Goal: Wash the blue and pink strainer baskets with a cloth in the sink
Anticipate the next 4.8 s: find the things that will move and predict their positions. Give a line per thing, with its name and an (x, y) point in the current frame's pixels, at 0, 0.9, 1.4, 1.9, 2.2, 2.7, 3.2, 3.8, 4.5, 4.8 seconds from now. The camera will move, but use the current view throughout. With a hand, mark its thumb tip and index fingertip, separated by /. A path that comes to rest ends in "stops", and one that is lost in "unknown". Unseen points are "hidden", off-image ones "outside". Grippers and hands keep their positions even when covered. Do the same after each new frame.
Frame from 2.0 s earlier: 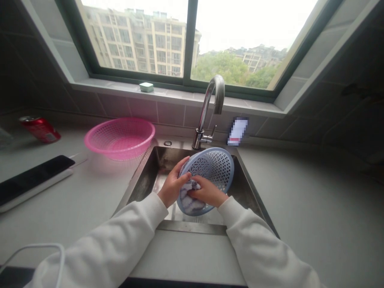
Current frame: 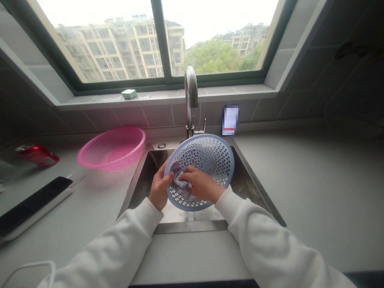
blue strainer basket: (200, 171) (200, 174) (195, 167) (197, 169) (203, 174) (200, 175) (199, 176) stops
white and grey cloth: (181, 180) (208, 152) (196, 166) (188, 176) (190, 173) (187, 181) (189, 181) (201, 162) (195, 174) (191, 183)
left hand: (175, 171)/(176, 159) (183, 174)/(181, 156) (176, 173)/(173, 155) (178, 173)/(175, 154) (187, 178)/(186, 159) (183, 177)/(183, 158) (184, 177)/(184, 159) stops
right hand: (185, 185)/(176, 182) (210, 160)/(206, 152) (203, 168)/(196, 163) (195, 176)/(187, 173) (194, 172)/(186, 165) (190, 179)/(183, 176) (195, 178)/(187, 176) (203, 166)/(197, 160) (201, 173)/(196, 171) (196, 178)/(191, 177)

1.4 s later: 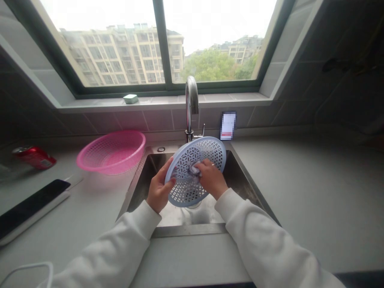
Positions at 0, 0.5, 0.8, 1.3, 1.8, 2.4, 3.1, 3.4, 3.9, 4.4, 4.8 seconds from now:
blue strainer basket: (195, 171) (196, 173) (203, 178) (199, 179) (198, 180) stops
white and grey cloth: (196, 170) (188, 180) (190, 177) (186, 185) (188, 185) (200, 167) (194, 178) (190, 187) (193, 173) (192, 186) (198, 169)
left hand: (177, 177)/(173, 159) (178, 177)/(175, 158) (187, 181)/(186, 163) (184, 180)/(183, 162) (184, 180)/(183, 163) stops
right hand: (202, 172)/(195, 167) (194, 179)/(186, 177) (193, 176)/(185, 169) (190, 183)/(182, 180) (194, 182)/(186, 180) (202, 170)/(196, 164) (200, 177)/(195, 175) (195, 182)/(190, 180) (199, 175)/(194, 170) (197, 179)/(194, 179) (200, 172)/(196, 169)

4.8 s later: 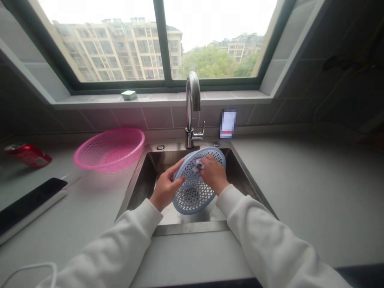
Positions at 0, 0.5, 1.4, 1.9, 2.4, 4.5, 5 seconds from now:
blue strainer basket: (199, 181) (199, 184) (199, 185) (196, 173) (200, 177) (203, 179) (208, 184)
white and grey cloth: (198, 166) (190, 189) (198, 164) (196, 179) (182, 189) hidden hidden
left hand: (186, 176)/(184, 160) (187, 179)/(187, 163) (188, 176)/(187, 161) (180, 175)/(176, 157) (180, 175)/(180, 159) (151, 180)/(171, 186) (188, 261)/(183, 215)
right hand: (200, 170)/(196, 167) (193, 178)/(188, 177) (203, 166)/(198, 158) (200, 176)/(196, 175) (182, 185)/(176, 183) unknown

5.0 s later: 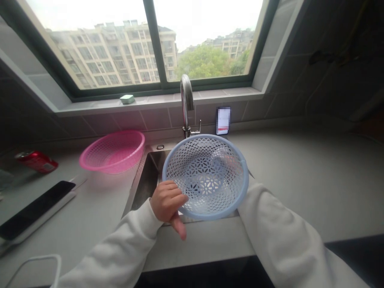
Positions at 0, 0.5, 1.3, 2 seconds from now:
blue strainer basket: (205, 176) (197, 166) (192, 165) (187, 184)
white and grey cloth: hidden hidden (181, 184) (198, 169)
left hand: (189, 240)/(185, 206) (187, 193)/(191, 189) (182, 173)/(178, 175) (183, 174)/(180, 180)

